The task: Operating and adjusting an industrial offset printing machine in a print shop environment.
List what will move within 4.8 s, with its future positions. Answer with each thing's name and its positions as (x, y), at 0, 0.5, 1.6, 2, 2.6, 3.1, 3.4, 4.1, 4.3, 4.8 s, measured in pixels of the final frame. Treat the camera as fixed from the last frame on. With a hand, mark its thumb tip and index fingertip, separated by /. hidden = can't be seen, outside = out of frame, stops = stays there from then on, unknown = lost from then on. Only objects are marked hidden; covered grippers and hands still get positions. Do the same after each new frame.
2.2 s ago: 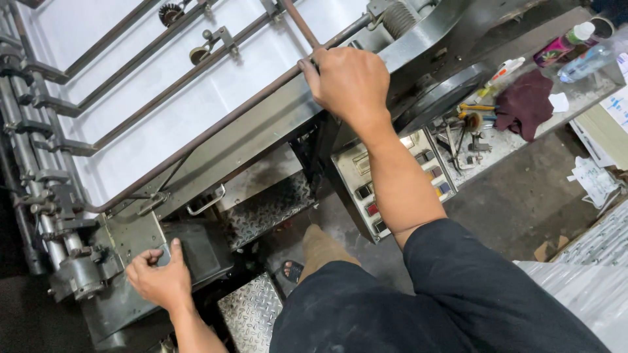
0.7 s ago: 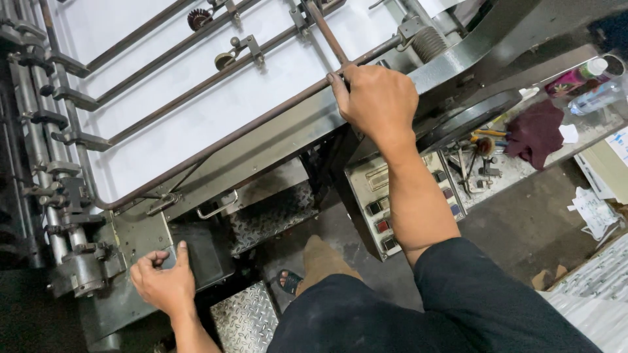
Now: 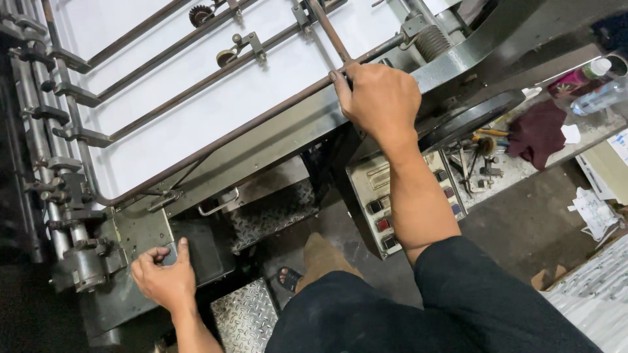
right hand: (333, 76)/(350, 76) (334, 76)/(349, 75) (334, 75)/(350, 76) (334, 76)/(349, 75) (336, 75)/(349, 75) (335, 75)/(350, 76) (335, 75)/(350, 75) (339, 77)/(353, 75) (335, 77)/(346, 72) (347, 81)/(352, 73)

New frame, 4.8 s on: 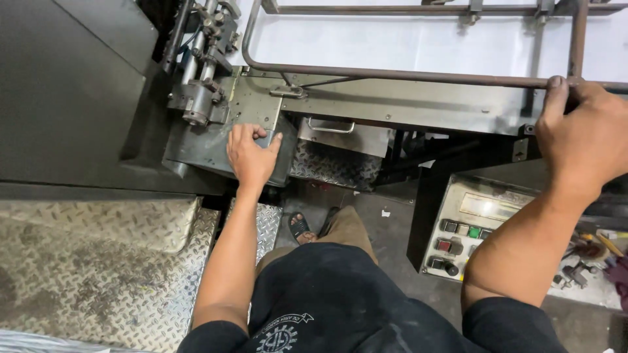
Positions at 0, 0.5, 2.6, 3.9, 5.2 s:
left hand: (278, 136)/(261, 135) (278, 135)/(260, 134) (267, 139)/(249, 139) (258, 138)/(240, 140) (256, 138)/(239, 140)
right hand: (561, 94)/(569, 89) (560, 93)/(565, 90) (553, 98)/(563, 100) (563, 85)/(567, 108) (558, 86)/(561, 106)

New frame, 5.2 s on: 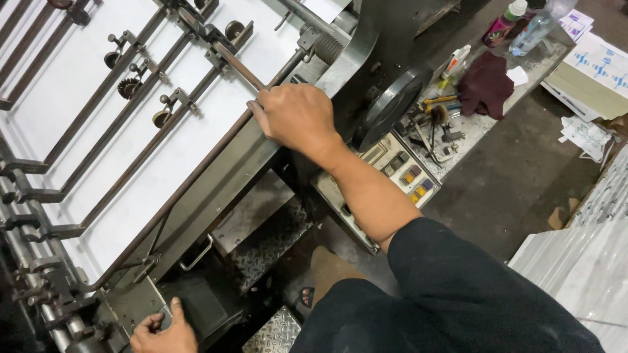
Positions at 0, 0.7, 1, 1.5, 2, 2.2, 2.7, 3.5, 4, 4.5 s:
right hand: (252, 105)/(273, 106) (251, 107)/(271, 107) (251, 107)/(271, 108) (251, 107)/(272, 108) (251, 106)/(271, 108) (254, 105)/(273, 107) (259, 105)/(272, 96) (269, 94)/(279, 95) (259, 100)/(271, 96) (265, 102)/(275, 98)

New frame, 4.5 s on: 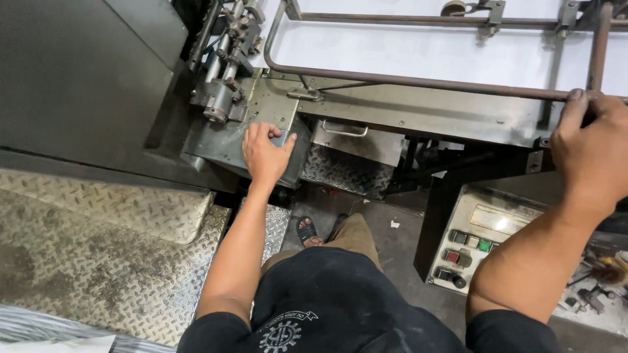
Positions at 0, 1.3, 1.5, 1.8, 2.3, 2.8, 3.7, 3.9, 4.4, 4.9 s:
left hand: (293, 136)/(276, 135) (293, 135)/(276, 133) (293, 135)/(276, 134) (292, 135)/(276, 133) (293, 135)/(275, 134) (289, 135)/(271, 134) (281, 135)/(265, 135) stops
right hand: (579, 98)/(582, 103) (584, 109)/(589, 105) (587, 107)/(592, 103) (589, 102)/(596, 102) (584, 94)/(588, 105) (584, 96)/(587, 114) stops

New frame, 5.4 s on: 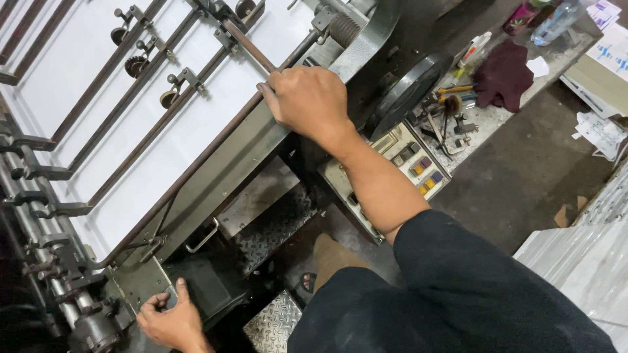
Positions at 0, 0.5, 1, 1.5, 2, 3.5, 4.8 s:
right hand: (263, 88)/(283, 91) (264, 90)/(281, 86) (281, 89)/(283, 82) (278, 88)/(280, 81) (280, 89)/(281, 82) (283, 89)/(284, 84) (274, 88)/(291, 90)

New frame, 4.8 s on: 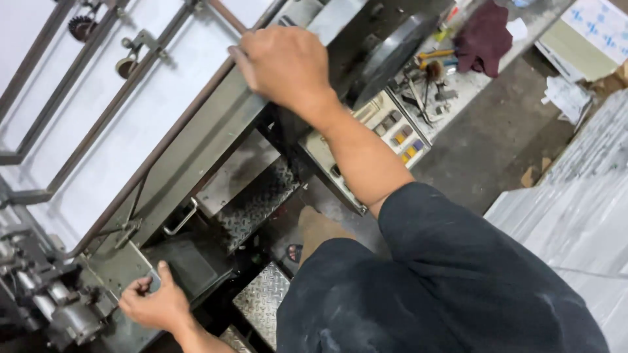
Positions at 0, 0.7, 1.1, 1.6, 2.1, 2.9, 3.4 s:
right hand: (233, 50)/(254, 52) (224, 52)/(250, 55) (230, 56)/(248, 56) (224, 58)/(230, 53) (236, 60)/(241, 57) (222, 53)/(243, 51) (222, 54)/(241, 52)

